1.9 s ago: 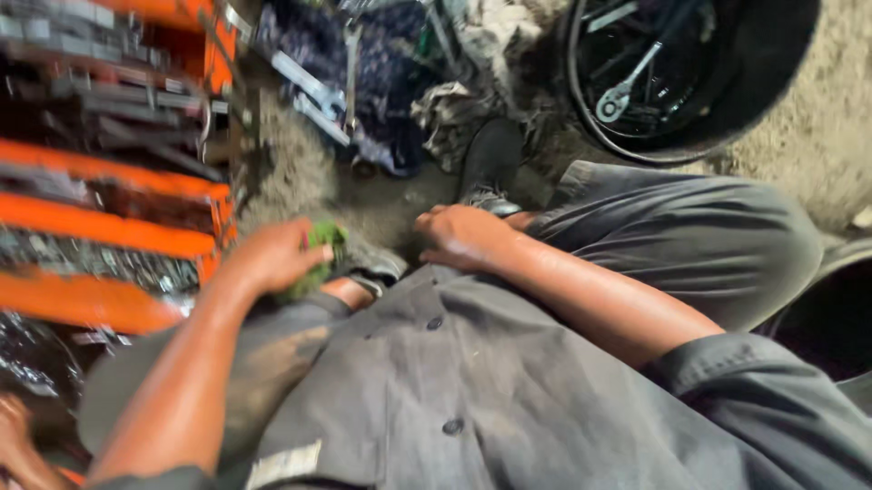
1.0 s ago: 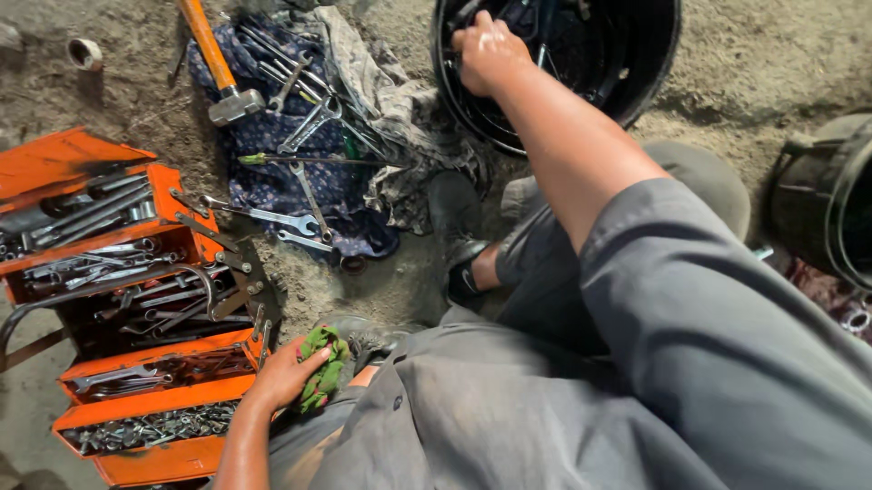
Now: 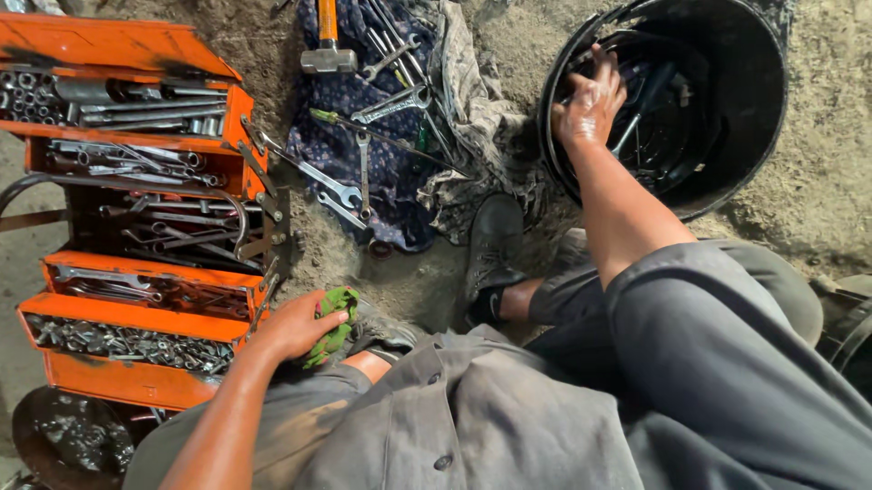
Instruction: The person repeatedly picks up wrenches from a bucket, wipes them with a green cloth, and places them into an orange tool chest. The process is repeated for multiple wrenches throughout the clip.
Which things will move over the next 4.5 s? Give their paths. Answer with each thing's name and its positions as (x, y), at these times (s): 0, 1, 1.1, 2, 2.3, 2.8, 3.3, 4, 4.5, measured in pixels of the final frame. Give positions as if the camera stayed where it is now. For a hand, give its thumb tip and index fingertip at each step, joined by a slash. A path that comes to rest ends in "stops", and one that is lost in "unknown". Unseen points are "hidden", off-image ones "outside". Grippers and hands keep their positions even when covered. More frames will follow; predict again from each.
green cloth with pink spots: (331, 327) (339, 306) (336, 309) (401, 335) (394, 324) (363, 324) (356, 324) (355, 322) (364, 323)
small open-end wrench: hidden (453, 178) (443, 185) (329, 284) (322, 253) hidden hidden hidden hidden
left hand: (343, 316)/(330, 302) (350, 305)/(330, 295) (348, 305)/(328, 294) (397, 322)/(391, 310) (400, 321)/(389, 317) (378, 311)/(370, 311) (368, 305)/(360, 302) (371, 302)/(360, 301) (379, 305)/(372, 297)
right hand: (557, 104)/(565, 92) (456, 161)/(451, 140) (447, 169)/(445, 151) (347, 282)/(359, 284) (327, 258)/(322, 232) (372, 247)/(343, 194) unknown

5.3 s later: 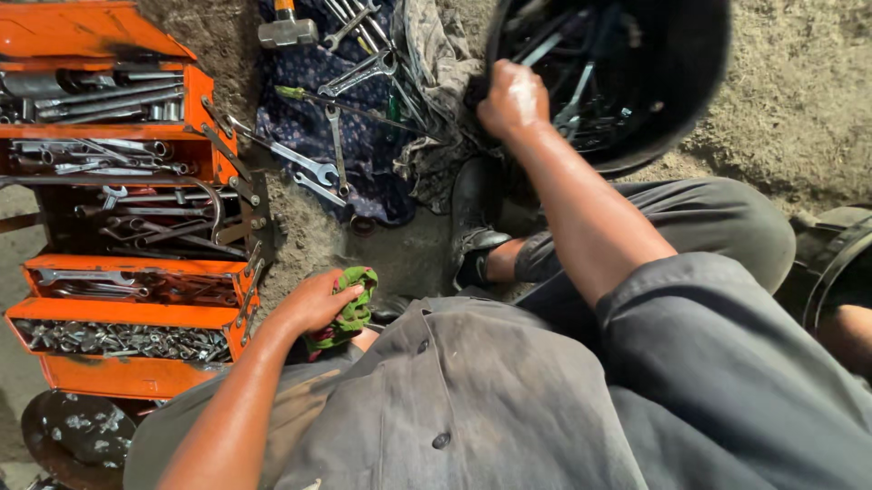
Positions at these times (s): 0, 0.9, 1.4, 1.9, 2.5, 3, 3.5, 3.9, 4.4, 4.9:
green cloth with pink spots: (347, 308) (357, 306) (357, 299) (367, 305) (377, 290) (361, 262) (381, 254) (280, 234) (297, 242) (267, 237)
black bucket: (609, 68) (531, 61) (523, 53) stops
long ring wrench: hidden hidden hidden hidden (533, 106) (525, 84) (436, 186) (351, 282) (329, 256) (296, 259)
left hand: (360, 292)/(347, 288) (367, 296)/(347, 292) (367, 298)/(348, 298) (373, 301)/(354, 303) (383, 292)/(366, 292) (368, 266)/(351, 266) (396, 287)/(372, 245) (277, 242)/(285, 252) (247, 235)/(270, 204) (202, 238)/(233, 212)
right hand: (486, 100)/(493, 84) (463, 121)/(460, 118) (575, 51)/(576, 29) (572, 86)/(566, 60) (553, 96)/(557, 100) (590, 88)/(591, 97) (432, 234)/(422, 235) (386, 309)/(416, 302) (367, 283)/(347, 267) (362, 289)/(353, 281)

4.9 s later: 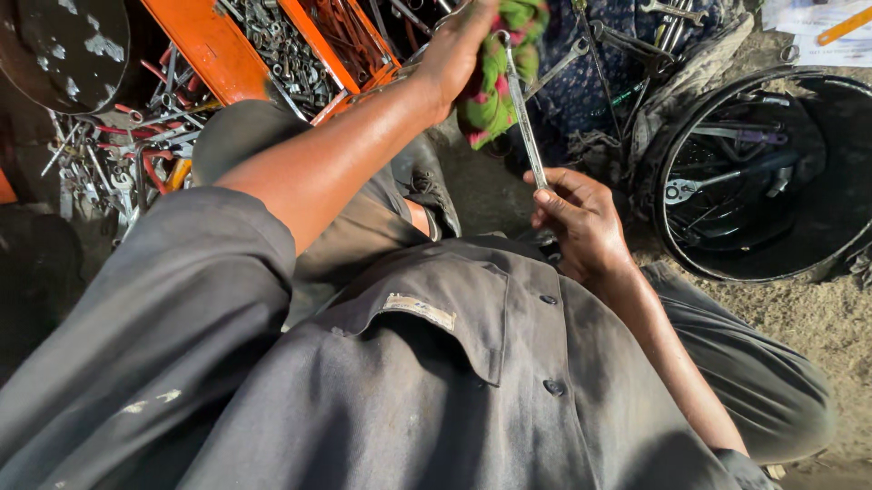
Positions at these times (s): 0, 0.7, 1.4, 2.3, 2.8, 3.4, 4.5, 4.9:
green cloth with pink spots: (501, 71) (627, 270) (682, 276) (526, 213) (522, 227) stops
long ring wrench: (523, 116) (470, 175) hidden hidden hidden hidden hidden hidden
ratchet with dark handle: (717, 180) (717, 180) (717, 180) (717, 180) (798, 239) (628, 151) (557, 120) (557, 120)
left hand: (482, 7)/(502, 21) (587, 301)/(592, 266) (654, 297)/(689, 253) (527, 219)/(510, 206) (513, 239)/(507, 223) (513, 233)/(496, 223) (517, 237)/(499, 222) (518, 235)/(502, 219)
right hand: (534, 196)/(528, 182) (502, 208)/(500, 212) (642, 263)/(614, 255) (758, 217)/(764, 201) (722, 235)/(724, 235) (640, 138)/(644, 135) (778, 150)/(791, 129) (830, 147)/(841, 135)

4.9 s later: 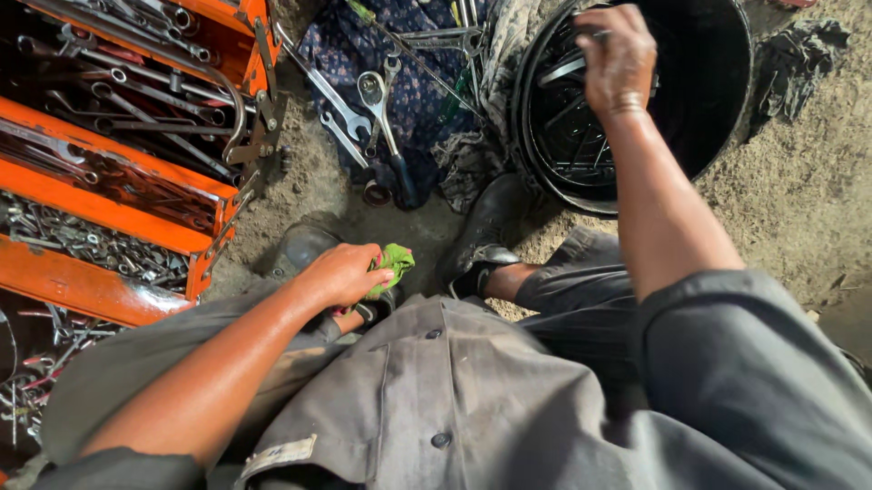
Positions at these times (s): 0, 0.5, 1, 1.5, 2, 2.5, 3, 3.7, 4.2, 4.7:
green cloth with pink spots: (391, 267) (393, 267) (389, 265) (387, 270) (386, 268) (383, 272) (391, 249) (410, 289) (409, 288) (415, 301)
dark socket wrench with chrome end: hidden (620, 94) (634, 83) (606, 79) (603, 94) (601, 54) (585, 99) (166, 109) (148, 117) (171, 151)
left hand: (394, 276)/(376, 267) (390, 274)/(372, 265) (388, 274)/(370, 267) (387, 278)/(369, 269) (388, 275)/(369, 268) (382, 278)/(365, 271) (391, 268)/(383, 253) (407, 301)/(401, 283) (410, 304)/(403, 286) (413, 316)/(409, 295)
right hand: (594, 35)/(593, 21) (606, 95)/(604, 97) (602, 101)/(619, 101) (581, 86)/(604, 91) (587, 96)/(589, 104) (598, 58)/(597, 52) (565, 132)/(566, 128) (174, 137)/(193, 130) (167, 133)/(168, 122) (188, 163)/(157, 131)

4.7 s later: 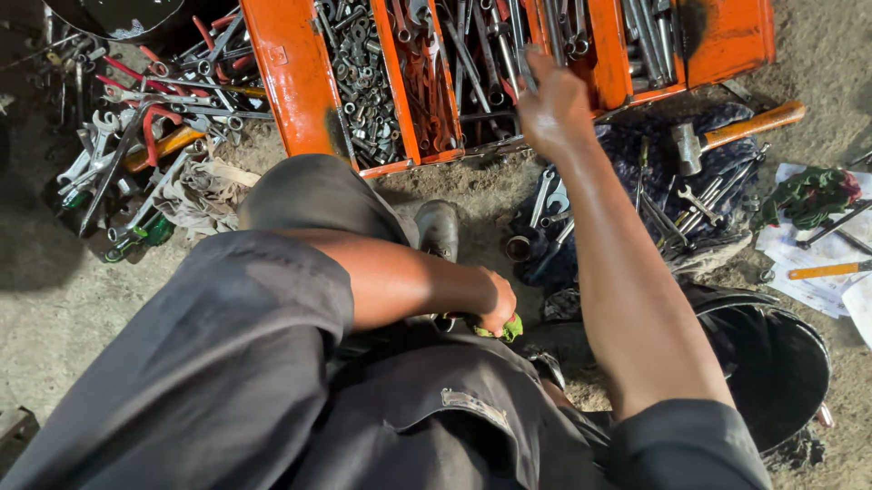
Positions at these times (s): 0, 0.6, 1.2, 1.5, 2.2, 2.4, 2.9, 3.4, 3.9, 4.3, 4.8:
green cloth with pink spots: (503, 328) (593, 250) (564, 226) (518, 298) (538, 291) stops
thin metal wrench: hidden hidden hidden hidden (740, 353) (684, 348) (725, 354) hidden hidden hidden (747, 339)
left hand: (496, 338)/(498, 318) (593, 281)/(590, 269) (551, 247)/(554, 231) (505, 302)/(509, 283) (523, 298)/(522, 278) stops
right hand: (527, 93)/(534, 55) (609, 281)/(587, 263) (655, 314)/(636, 279) unknown

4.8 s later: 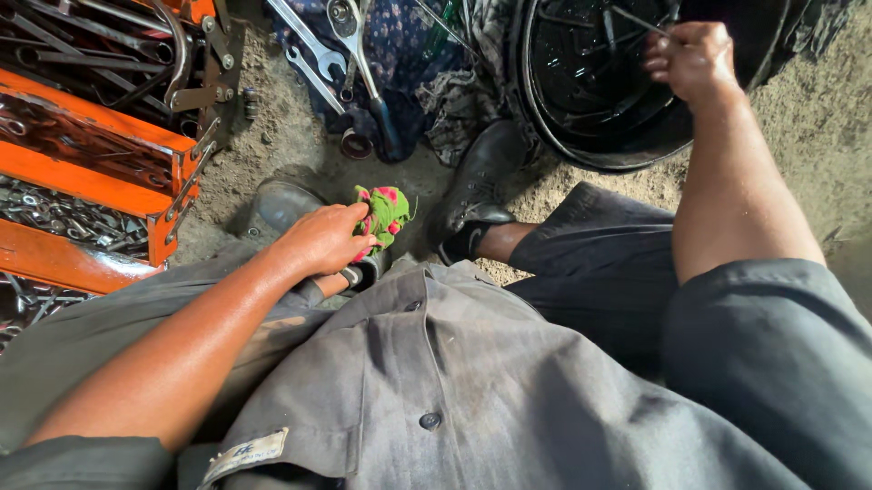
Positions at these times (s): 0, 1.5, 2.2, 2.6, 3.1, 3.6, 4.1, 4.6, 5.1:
green cloth with pink spots: (383, 216) (384, 216) (388, 214) (388, 215) (390, 212) (390, 211) (389, 215) (404, 224) (351, 154)
thin metal wrench: (640, 22) hidden hidden (587, 50) (626, 35) (672, 18) (609, 68) (649, 64) (434, 125)
left hand: (374, 241)/(359, 221) (377, 241)/(363, 224) (381, 244)/(366, 226) (382, 243)/(369, 221) (381, 244)/(367, 223) (381, 240)/(368, 222) (382, 243)/(368, 223) (395, 252)/(379, 236) (434, 159)/(444, 148)
right hand: (668, 39)/(658, 37) (591, 62)/(600, 34) (566, 64)/(586, 58) (585, 67)/(596, 65) (572, 77)/(588, 72) (674, 31)/(689, 25) (618, 98)/(629, 89) (629, 88)/(624, 92) (443, 150)/(434, 139)

